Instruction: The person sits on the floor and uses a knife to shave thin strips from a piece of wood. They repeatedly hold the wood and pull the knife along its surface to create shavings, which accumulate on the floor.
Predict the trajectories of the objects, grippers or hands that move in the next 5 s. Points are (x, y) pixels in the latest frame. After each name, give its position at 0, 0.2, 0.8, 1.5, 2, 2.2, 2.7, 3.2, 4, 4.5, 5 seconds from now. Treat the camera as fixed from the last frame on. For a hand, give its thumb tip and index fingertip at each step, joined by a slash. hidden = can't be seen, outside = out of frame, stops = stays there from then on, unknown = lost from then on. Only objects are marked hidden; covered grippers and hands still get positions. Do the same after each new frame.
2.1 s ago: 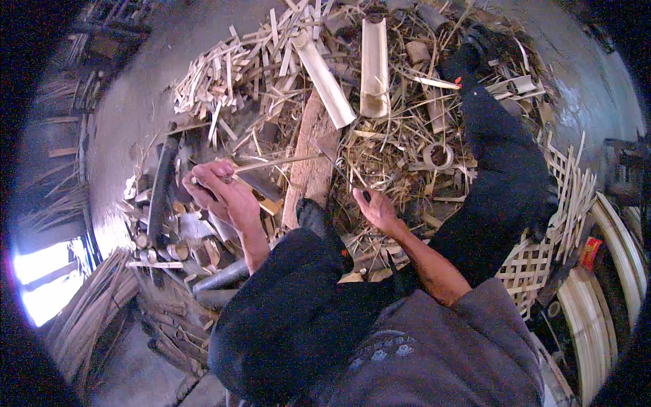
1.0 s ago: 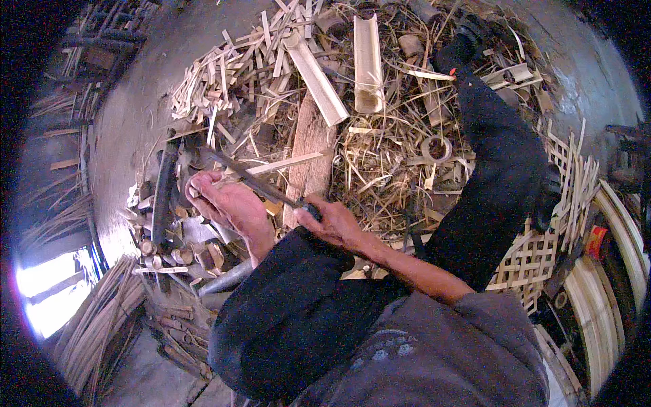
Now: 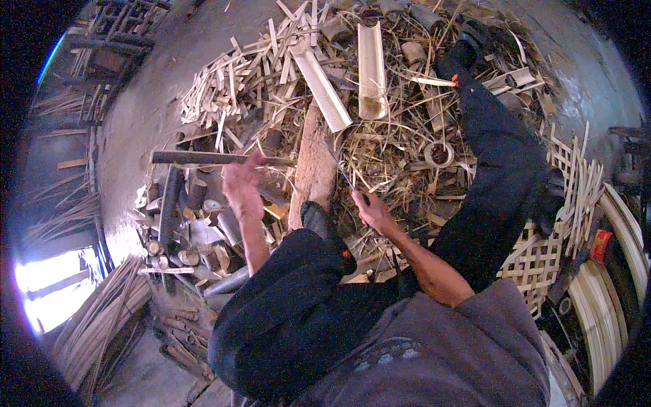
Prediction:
large knife with dark handle: (345, 177) (347, 175) (304, 194) (268, 194) (326, 182) (337, 175) (303, 183) (313, 177) (326, 165) (335, 164) (329, 173)
flat bamboo strip: (222, 159) (259, 161) (269, 180) (272, 176) (274, 172) (271, 172) (271, 176) (281, 168) (277, 163) (282, 161) (277, 170)
left hand: (233, 164)/(241, 154) (276, 161)/(277, 165) (195, 189)/(221, 187) (199, 188)/(215, 186) (200, 186)/(215, 185) (198, 179)/(210, 174) (197, 183)/(221, 190) (204, 173)/(228, 181) (206, 174)/(227, 179) (203, 168)/(225, 173) (199, 185)/(219, 186)
right hand: (353, 193)/(356, 200) (357, 194)/(362, 197) (318, 206)/(328, 208) (302, 219)/(310, 220) (339, 200)/(351, 198) (348, 193)/(360, 191) (315, 198)/(322, 195) (321, 191)/(327, 189) (338, 186)/(342, 196) (341, 187)/(346, 188) (335, 190)/(342, 191)

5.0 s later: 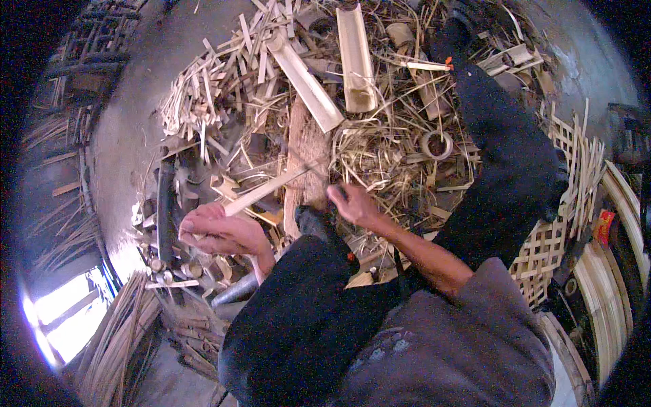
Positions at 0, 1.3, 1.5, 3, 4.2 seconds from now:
large knife with dark handle: (317, 175) (248, 209) (303, 198) (334, 170) (292, 148)
flat bamboo strip: (258, 192) (251, 195) (243, 178) (230, 179) (248, 157)
left hand: (178, 226)/(200, 220) (170, 222)/(190, 208) (170, 191)/(184, 186) (193, 176)/(196, 165) (259, 150)/(256, 143)
right hand: (325, 194)/(333, 191) (294, 232)/(300, 219) (329, 222)/(337, 216) (346, 188)/(353, 196) (324, 202)/(319, 166)

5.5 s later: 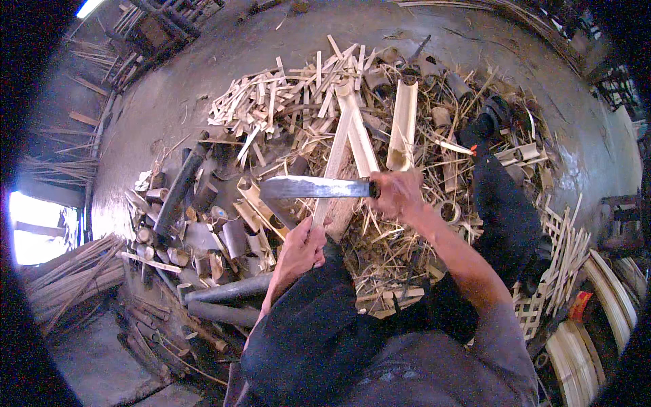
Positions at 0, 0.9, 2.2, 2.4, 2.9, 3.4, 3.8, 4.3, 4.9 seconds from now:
large knife with dark handle: (338, 188) (386, 184) (370, 179) (368, 179) (360, 169) (351, 172) (295, 200) (302, 224) (343, 216)
flat bamboo strip: (333, 171) (280, 164) (354, 186) (354, 188) (354, 186) (351, 187) (316, 210) (307, 208) (313, 201)
left hand: (322, 228)/(330, 224) (305, 175)/(302, 162) (356, 185)/(367, 189) (359, 188)/(367, 191) (348, 186)/(364, 189) (340, 188)/(361, 190) (285, 214)/(300, 225) (251, 210)/(268, 219) (242, 200)/(259, 207)
right hand: (370, 203)/(375, 187) (392, 216)/(393, 197) (393, 205)/(383, 237) (392, 203)/(385, 238) (375, 216)/(367, 189) (365, 216)/(360, 189) (325, 244)/(332, 236) (335, 248)/(337, 256) (361, 233)/(367, 239)

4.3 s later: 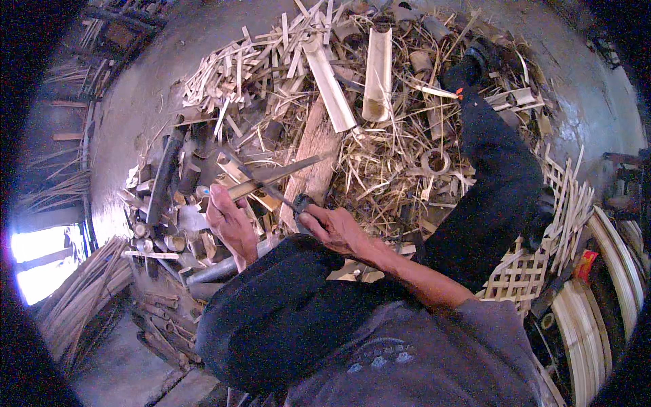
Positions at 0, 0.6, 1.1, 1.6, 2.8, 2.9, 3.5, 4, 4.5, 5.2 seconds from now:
large knife with dark handle: (275, 192) (322, 177) (343, 142) (350, 132) (327, 129) (329, 129) (328, 131) (323, 122) (291, 126) (275, 135)
flat bamboo strip: (271, 176) (282, 167) (261, 145) (281, 122) (323, 136) (325, 134) (328, 138) (324, 133) (310, 130) (301, 144)
left hand: (212, 188)/(234, 194) (207, 179)/(228, 182) (219, 128)/(230, 111) (292, 120)/(287, 105) (334, 150)/(328, 129) (335, 148)/(329, 126) (339, 147)/(334, 129) (334, 144)/(328, 128) (315, 154)/(304, 126) (313, 155)/(304, 134)
right hand: (309, 213)/(316, 221) (341, 193)/(350, 199) (354, 176)/(360, 155) (363, 173)/(357, 150) (352, 152)/(353, 187) (354, 151)/(355, 186) (352, 162)/(344, 184) (345, 169)/(341, 145) (320, 175)/(317, 141) (308, 163)/(308, 134)

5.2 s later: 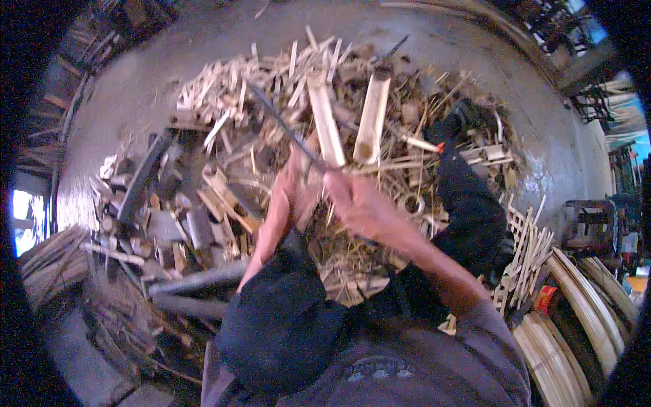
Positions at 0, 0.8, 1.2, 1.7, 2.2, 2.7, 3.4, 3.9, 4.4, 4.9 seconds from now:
large knife with dark handle: (303, 149) (354, 141) (366, 126) (364, 130) (349, 151) (329, 164) (341, 137) (336, 135) (316, 173) (321, 177)
flat bamboo strip: (307, 168) (337, 155) (353, 136) (352, 140) (354, 135) (339, 140) (345, 146) (331, 148) (327, 120) (329, 129)
left hand: (317, 179)/(311, 160) (357, 125)/(350, 105) (378, 117)/(368, 105) (377, 118)/(369, 113) (367, 117)/(357, 112) (366, 106)/(353, 107) (356, 110)/(356, 94) (342, 104)/(340, 98) (333, 72)/(330, 80) (346, 71)/(341, 85)
right hand: (330, 177)/(328, 156) (345, 166)/(348, 160) (363, 149)/(364, 144) (366, 156)/(368, 153) (353, 169)/(357, 167) (331, 184)/(333, 186) (336, 157)/(336, 150) (334, 156)/(330, 151) (316, 199)/(315, 190) (326, 201)/(328, 199)

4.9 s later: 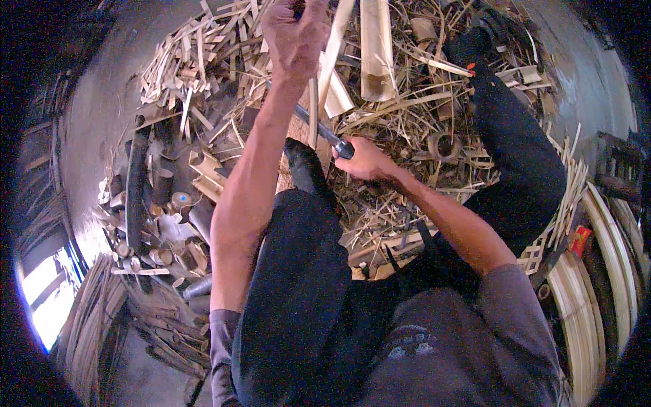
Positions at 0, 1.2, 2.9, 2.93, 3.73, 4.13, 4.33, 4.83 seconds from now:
large knife with dark handle: (323, 131) (312, 153) (295, 165) (292, 162) (301, 164) (235, 195) (297, 167) (237, 200)
flat bamboo strip: (313, 86) (272, 130) (249, 189) (247, 186) (262, 189) (264, 191) (251, 201) (252, 203)
left hand: outside/(313, 12) (211, 61)/(227, 81) (182, 180)/(211, 176) (180, 185)/(207, 179) (176, 204)/(206, 194) (171, 229)/(198, 214) (190, 215)/(213, 201) (199, 229)/(215, 206)
right hand: (337, 163)/(338, 157) (324, 170)/(335, 183) (321, 190)/(327, 196) (318, 194)/(324, 198) (321, 187)/(330, 193) (289, 225)/(296, 216) (325, 185)/(331, 188) (301, 226)/(307, 216)

